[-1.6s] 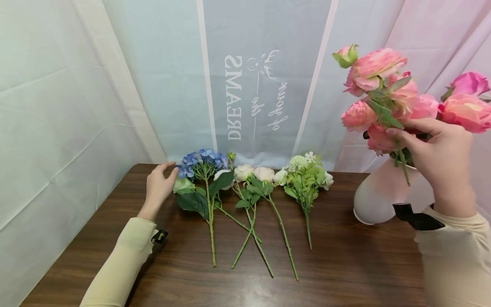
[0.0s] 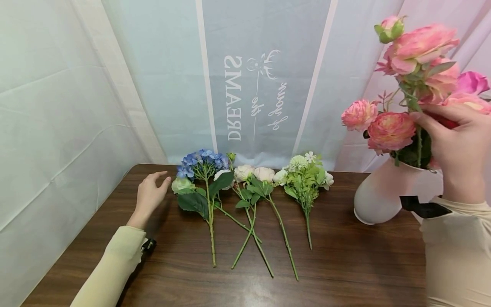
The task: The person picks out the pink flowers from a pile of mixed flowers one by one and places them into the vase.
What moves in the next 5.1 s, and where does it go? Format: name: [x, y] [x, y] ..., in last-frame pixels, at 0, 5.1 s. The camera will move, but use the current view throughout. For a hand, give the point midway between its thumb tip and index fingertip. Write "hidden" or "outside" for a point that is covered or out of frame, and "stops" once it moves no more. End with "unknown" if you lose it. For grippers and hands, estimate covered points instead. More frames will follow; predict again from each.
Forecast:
pink peony stem with bud: [420, 70] [439, 131]
right hand: [429, 101] [448, 146]

